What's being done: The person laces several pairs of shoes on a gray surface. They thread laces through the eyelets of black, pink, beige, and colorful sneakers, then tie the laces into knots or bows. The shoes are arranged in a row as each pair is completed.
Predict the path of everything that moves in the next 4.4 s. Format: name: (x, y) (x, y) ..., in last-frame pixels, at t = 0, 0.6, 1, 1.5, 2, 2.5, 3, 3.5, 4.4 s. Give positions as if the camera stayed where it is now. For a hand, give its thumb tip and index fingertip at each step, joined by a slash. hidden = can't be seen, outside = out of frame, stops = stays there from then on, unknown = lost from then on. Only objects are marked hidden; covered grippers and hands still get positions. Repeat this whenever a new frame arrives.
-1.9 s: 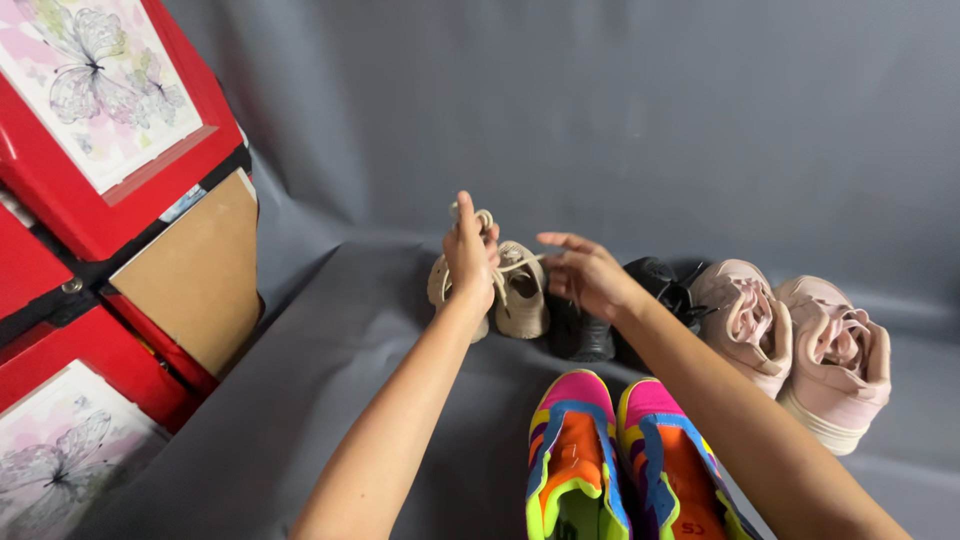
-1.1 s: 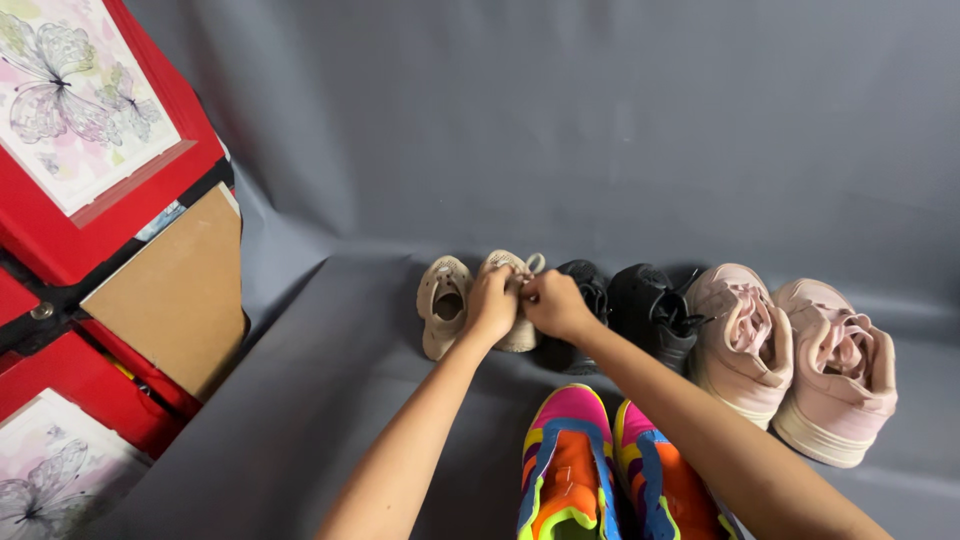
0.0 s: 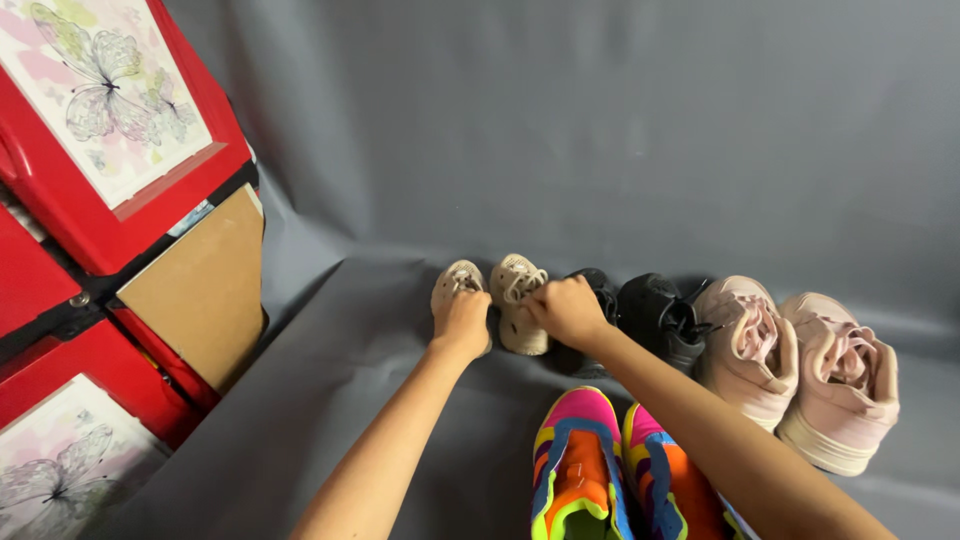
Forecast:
beige shoelace: hidden hidden outside outside outside outside (835, 411) (673, 330) (452, 279)
left hand: (475, 326)/(485, 315) (511, 320)/(521, 305) (578, 307)/(575, 268) outside outside outside (916, 483)/(832, 451) (677, 313)/(674, 354) (410, 296)/(389, 282)
right hand: (529, 303)/(544, 310) (555, 302)/(529, 287) (685, 269)/(656, 244) outside outside outside (957, 448)/(937, 461) (779, 427)/(761, 411) (460, 261)/(450, 250)

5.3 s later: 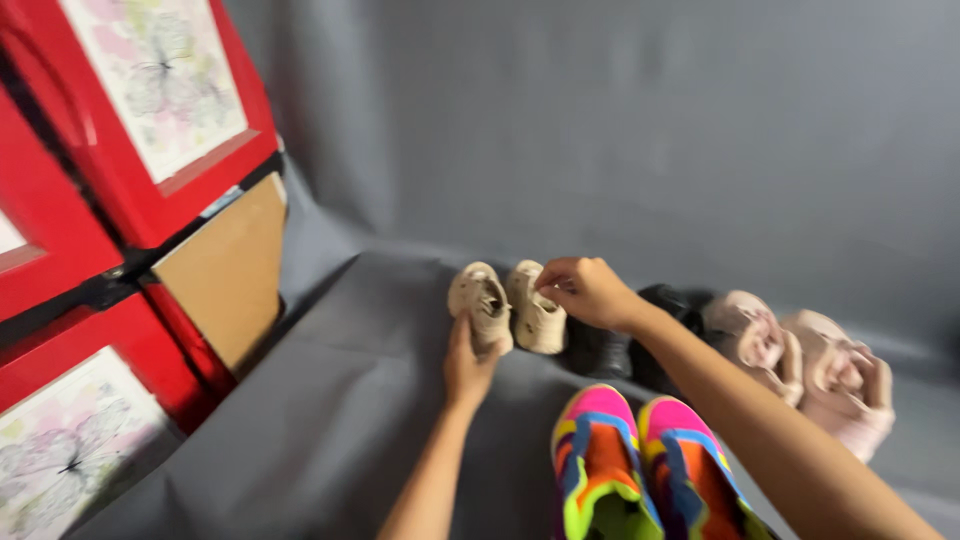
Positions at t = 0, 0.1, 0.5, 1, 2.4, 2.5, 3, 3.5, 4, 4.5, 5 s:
bright pink shoelace: outside outside outside outside (942, 415) (918, 394) (701, 390) (705, 500) outside outside (700, 529)
left hand: (499, 339)/(464, 308) (501, 329)/(471, 303) (902, 423)/(859, 337) outside outside outside (708, 316)/(736, 361) (722, 507)/(721, 493) outside/(758, 505) (760, 504)/(761, 458) outside
right hand: (544, 292)/(539, 285) (610, 307)/(605, 298) outside outside outside outside (884, 443)/(881, 442) outside/(748, 492) outside outside outside

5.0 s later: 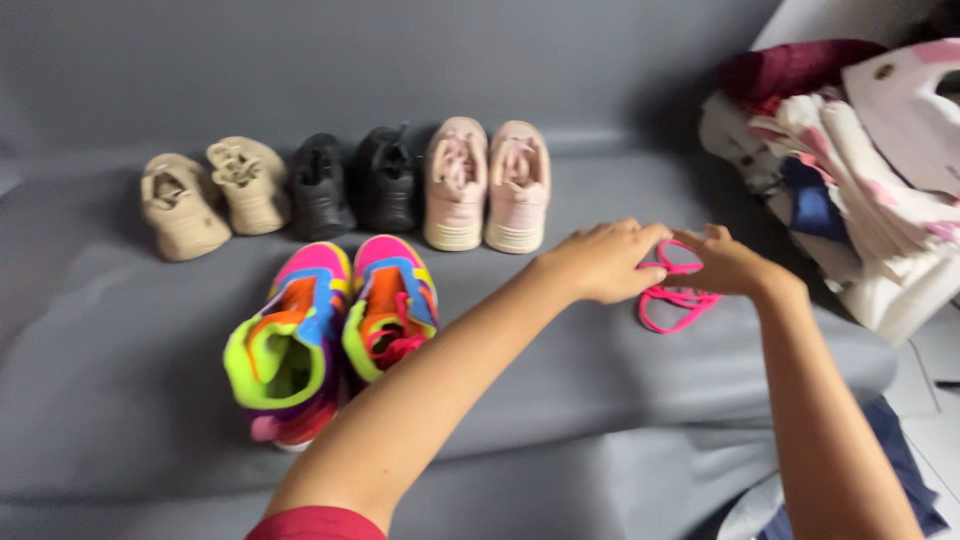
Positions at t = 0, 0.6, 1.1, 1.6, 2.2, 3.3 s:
bright pink shoelace: (674, 289) (605, 270) (400, 220) (228, 368) (242, 374) (254, 373)
left hand: (660, 276)/(662, 236) (630, 283)/(611, 236) (378, 172)/(411, 171) (185, 292)/(225, 276) (193, 323)/(211, 292) (218, 358)/(211, 311)
right hand: (664, 287)/(668, 230) (610, 258)/(598, 246) (369, 252)/(331, 160) (260, 363)/(195, 373) (257, 392)/(259, 391) (355, 360)/(341, 311)

